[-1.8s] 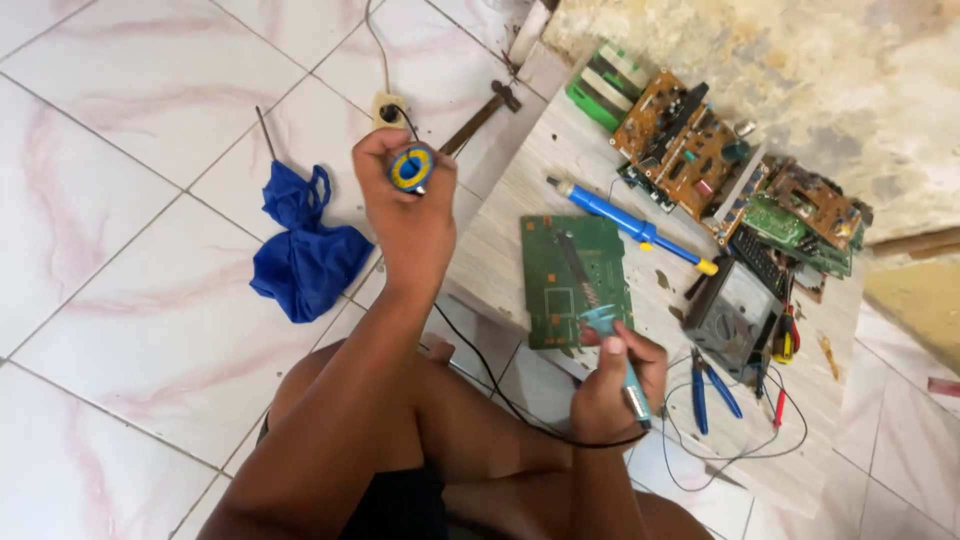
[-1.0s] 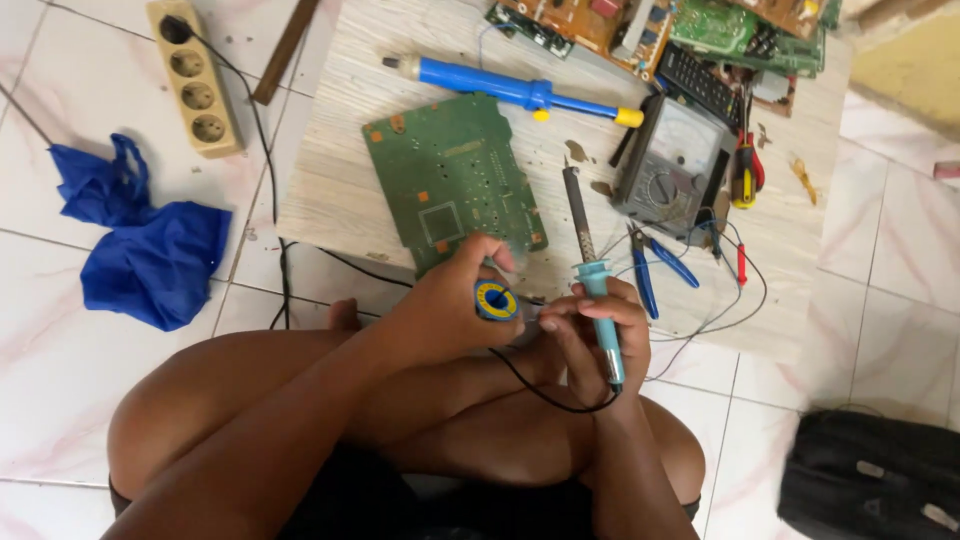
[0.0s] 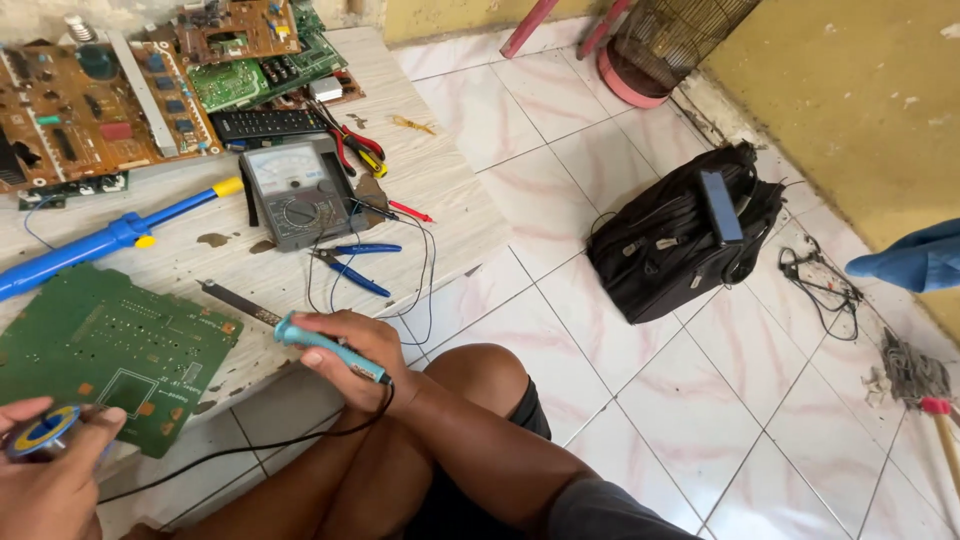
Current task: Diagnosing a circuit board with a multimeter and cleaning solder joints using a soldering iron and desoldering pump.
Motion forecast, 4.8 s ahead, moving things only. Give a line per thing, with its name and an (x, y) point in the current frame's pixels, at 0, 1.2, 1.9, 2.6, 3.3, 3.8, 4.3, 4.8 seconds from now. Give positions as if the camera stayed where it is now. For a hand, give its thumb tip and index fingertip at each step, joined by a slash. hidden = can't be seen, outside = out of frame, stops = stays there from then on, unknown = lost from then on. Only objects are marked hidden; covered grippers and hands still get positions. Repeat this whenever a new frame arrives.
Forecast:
light blue soldering iron: (293, 332) (274, 386) (266, 394) (273, 392) (264, 398) stops
blue and yellow solder wire spool: (45, 435) (85, 449) (100, 436) (92, 438) (99, 436) stops
left hand: (105, 424)/(45, 410) (120, 458)/(42, 440) (128, 444)/(57, 428) (123, 437)/(46, 431) (125, 441)/(56, 428) (127, 437)/(51, 427) (131, 439)/(64, 426) (130, 437)/(56, 425)
right hand: (308, 361)/(303, 329) (285, 391)/(298, 372) (281, 395)/(285, 385) (290, 396)/(296, 383) (283, 399)/(284, 389) (278, 400)/(284, 389) stops

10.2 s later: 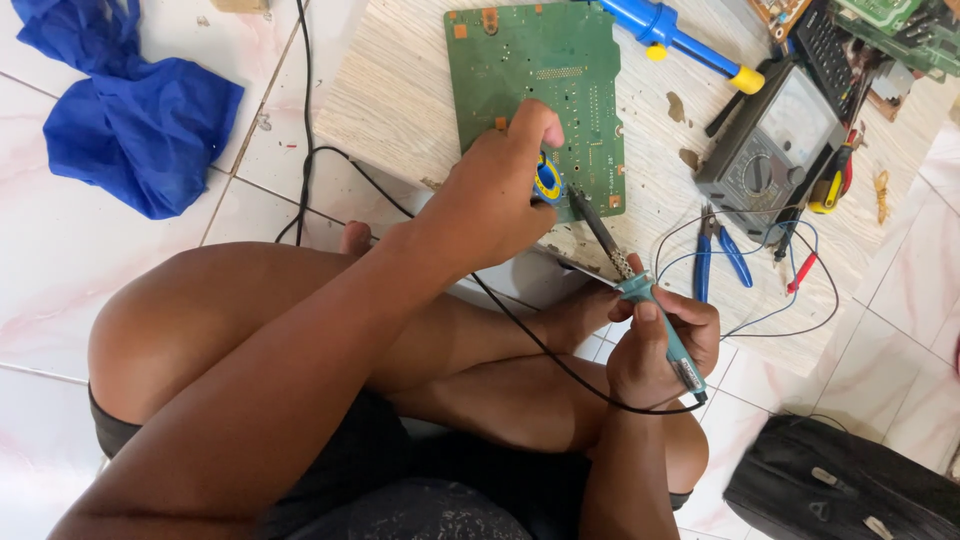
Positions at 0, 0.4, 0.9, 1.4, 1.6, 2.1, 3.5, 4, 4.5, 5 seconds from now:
light blue soldering iron: (636, 288) (632, 287) (628, 285) (629, 284) (628, 284) (664, 295) (736, 337) (740, 312) (749, 296) (744, 293)
blue and yellow solder wire spool: (546, 181) (549, 186) (552, 186) (549, 179) (547, 179) (526, 110) (605, 320) (627, 306) (611, 265) (540, 202)
left hand: (536, 202)/(551, 137) (538, 206)/(554, 144) (542, 205)/(557, 144) (543, 198)/(555, 132) (544, 195)/(555, 132) (528, 138)/(527, 59) (612, 363)/(623, 278) (637, 352)/(641, 268) (630, 293)/(644, 254) (543, 227)/(552, 193)
right hand: (648, 300)/(656, 297) (642, 303)/(650, 300) (639, 300)/(648, 297) (640, 298)/(646, 297) (638, 297)/(646, 297) (676, 315)/(689, 312) (664, 375)/(710, 369) (681, 345)/(725, 348) (699, 310)/(757, 323) (781, 337)/(777, 312)

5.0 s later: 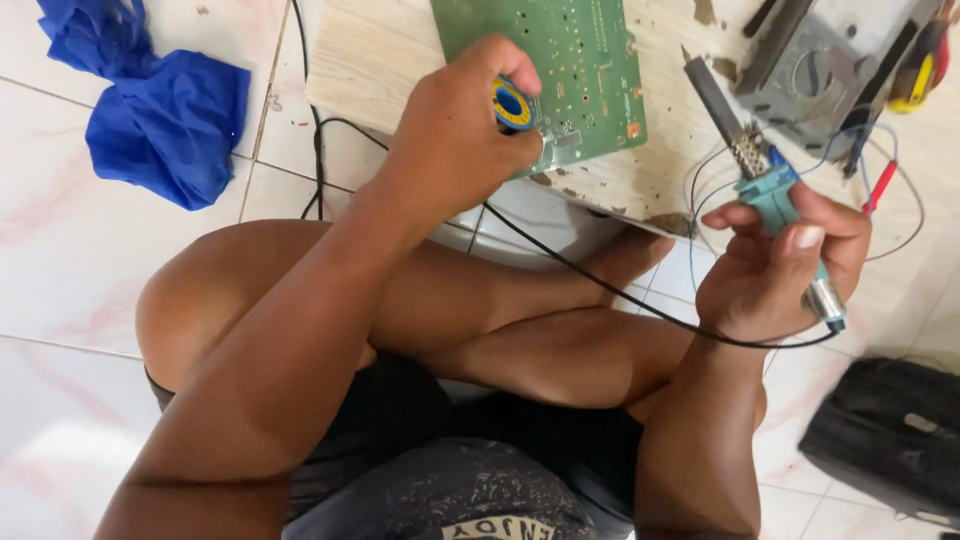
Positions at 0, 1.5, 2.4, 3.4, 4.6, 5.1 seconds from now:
light blue soldering iron: (768, 191) (642, 235) stops
left hand: (520, 137)/(522, 93) (504, 137)/(503, 97) (508, 136)/(505, 93) stops
right hand: (814, 235)/(814, 209) (653, 246)/(668, 242) (650, 246)/(666, 243) stops

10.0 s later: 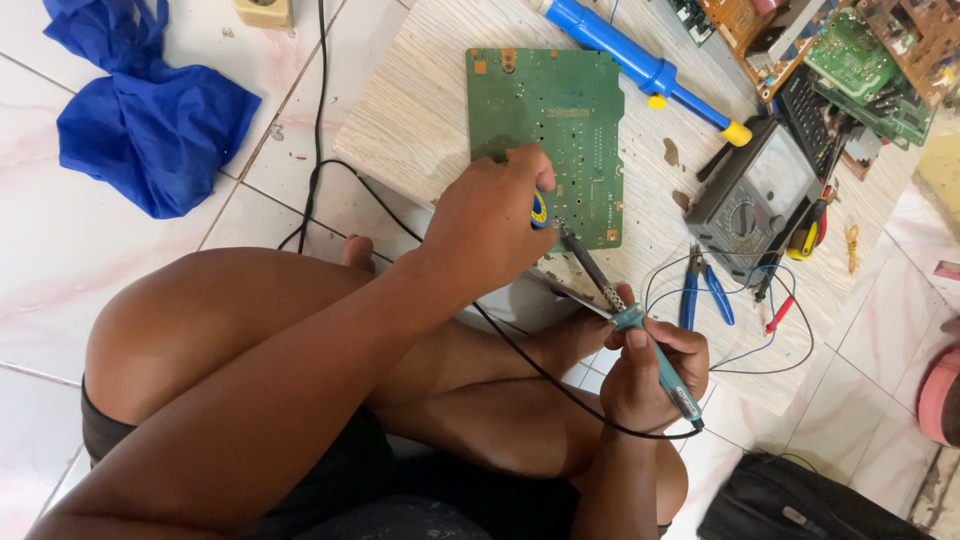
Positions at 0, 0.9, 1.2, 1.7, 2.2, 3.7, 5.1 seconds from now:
light blue soldering iron: (629, 320) (743, 352) (697, 220) (781, 353) (676, 345) (652, 318) (649, 318)
blue and yellow solder wire spool: (538, 210) (490, 74) outside (469, 113) (587, 333) (547, 214) (546, 209)
left hand: (538, 225)/(544, 183) (552, 73)/(495, 8) outside (548, 125)/(478, 47) (622, 379)/(605, 292) (553, 242)/(553, 187) (553, 235)/(550, 183)
right hand: (640, 331)/(649, 331) (771, 390)/(781, 376) (685, 275)/(715, 266) (798, 385)/(795, 357) (620, 372)/(659, 377) (665, 333)/(677, 329) (663, 334)/(672, 332)

